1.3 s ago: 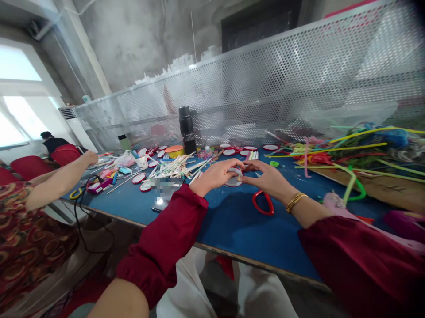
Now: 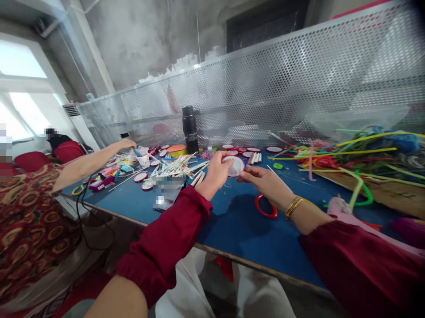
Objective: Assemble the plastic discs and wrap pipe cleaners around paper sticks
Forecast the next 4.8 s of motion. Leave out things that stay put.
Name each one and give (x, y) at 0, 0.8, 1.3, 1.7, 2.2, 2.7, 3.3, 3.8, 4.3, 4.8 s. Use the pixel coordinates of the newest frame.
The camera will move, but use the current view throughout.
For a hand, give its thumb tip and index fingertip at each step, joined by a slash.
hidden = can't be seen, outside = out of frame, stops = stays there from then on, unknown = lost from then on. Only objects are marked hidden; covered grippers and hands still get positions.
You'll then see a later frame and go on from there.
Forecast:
white plastic disc with red rim: (234, 166) (229, 163) (227, 161) (239, 172) (246, 168) (249, 167) (248, 167) (246, 166) (240, 175) (244, 169)
left hand: (230, 160)/(230, 155) (225, 157)/(223, 153) (222, 155)/(220, 151) (239, 166)/(241, 160) (252, 184)/(252, 154) (246, 179)/(249, 156) (246, 178)/(249, 157) (254, 173)/(249, 154) (240, 160)/(240, 162) (253, 171)/(246, 169)
right hand: (237, 172)/(238, 176) (236, 173)/(237, 174) (234, 174)/(234, 173) (241, 167)/(243, 171) (249, 167)/(255, 168) (251, 167)/(257, 168) (250, 167)/(258, 168) (249, 167)/(257, 168) (241, 173)/(249, 174) (247, 168)/(254, 170)

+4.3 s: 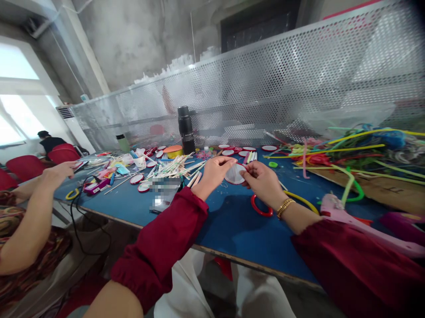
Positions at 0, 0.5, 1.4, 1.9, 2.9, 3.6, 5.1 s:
white plastic disc with red rim: (236, 174) (240, 169) (244, 162) (248, 164) (243, 165) (242, 165) (234, 177)
left hand: (236, 160)/(236, 161) (248, 170)/(242, 168) (243, 171)/(237, 169) (245, 173)/(239, 173) (244, 176)/(239, 174) (246, 178)/(241, 174) (236, 167)/(236, 169)

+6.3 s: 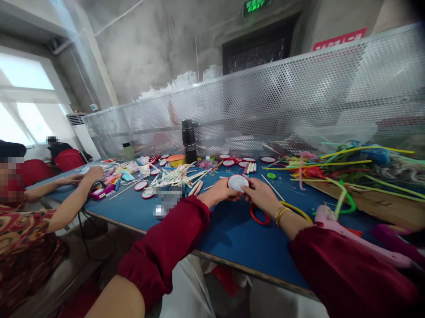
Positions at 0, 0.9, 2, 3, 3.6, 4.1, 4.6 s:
white plastic disc with red rim: (238, 184) (237, 185) (236, 192) (241, 184) (243, 183) (239, 189) (238, 191)
left hand: (247, 197)/(244, 185) (234, 179)/(237, 177) (237, 183)/(235, 184) (246, 196)/(243, 176) (243, 194)/(245, 174) (236, 179)/(235, 179) (237, 181)/(232, 182)

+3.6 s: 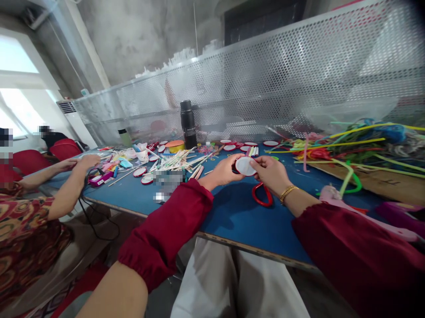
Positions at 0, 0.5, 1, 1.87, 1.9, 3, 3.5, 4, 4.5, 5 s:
white plastic disc with red rim: (246, 166) (241, 172) (240, 174) (243, 168) (243, 168) (243, 170) (240, 165) (241, 165) (240, 166) (241, 171)
left hand: (245, 176)/(248, 157) (238, 162)/(237, 161) (239, 163)/(234, 165) (248, 179)/(247, 171) (248, 179)/(247, 171) (246, 166)/(242, 168) (237, 159)/(236, 162) (246, 179)/(240, 152) (248, 181)/(241, 155) (249, 181)/(243, 167)

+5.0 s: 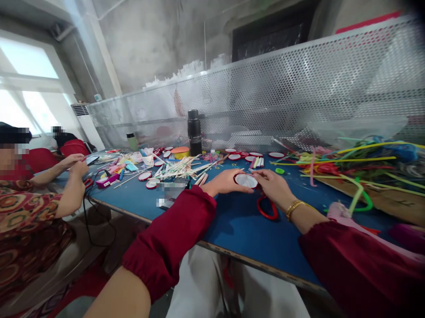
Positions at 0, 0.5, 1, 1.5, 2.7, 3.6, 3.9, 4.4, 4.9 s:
white plastic disc with red rim: (246, 181) (258, 176) (251, 177) (253, 178) (256, 176) (242, 181) stops
long white paper stick: hidden hidden hidden (232, 173) (231, 158) (235, 153) (236, 152) (234, 154) (228, 154)
left hand: (254, 192)/(248, 178) (229, 168)/(230, 166) (241, 174)/(240, 176) (225, 169)/(225, 171) (221, 169)/(226, 171) (244, 171)/(242, 174) (244, 173)/(241, 175) (245, 171)/(239, 176) (230, 159)/(233, 168)
right hand: (253, 174)/(250, 174) (262, 175)/(261, 172) (255, 175)/(254, 171) (257, 175)/(257, 175) (262, 173)/(262, 168) (245, 176)/(248, 176) (245, 177)/(246, 178) (245, 176)/(248, 176) (249, 176)/(250, 174)

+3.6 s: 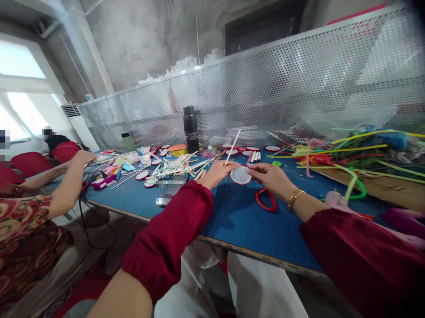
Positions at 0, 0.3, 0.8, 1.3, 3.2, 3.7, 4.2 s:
long white paper stick: (232, 148) (233, 147) (231, 148) (226, 149) (238, 175) stops
left hand: (242, 165)/(240, 168) (242, 167)/(239, 169) (243, 165)/(237, 171) (228, 154)/(231, 163) unknown
right hand: (243, 170)/(246, 170) (243, 172)/(244, 172) (243, 170)/(246, 170) (247, 170)/(248, 168) (254, 170)/(252, 171) (254, 172)/(247, 169) (251, 166)/(250, 169)

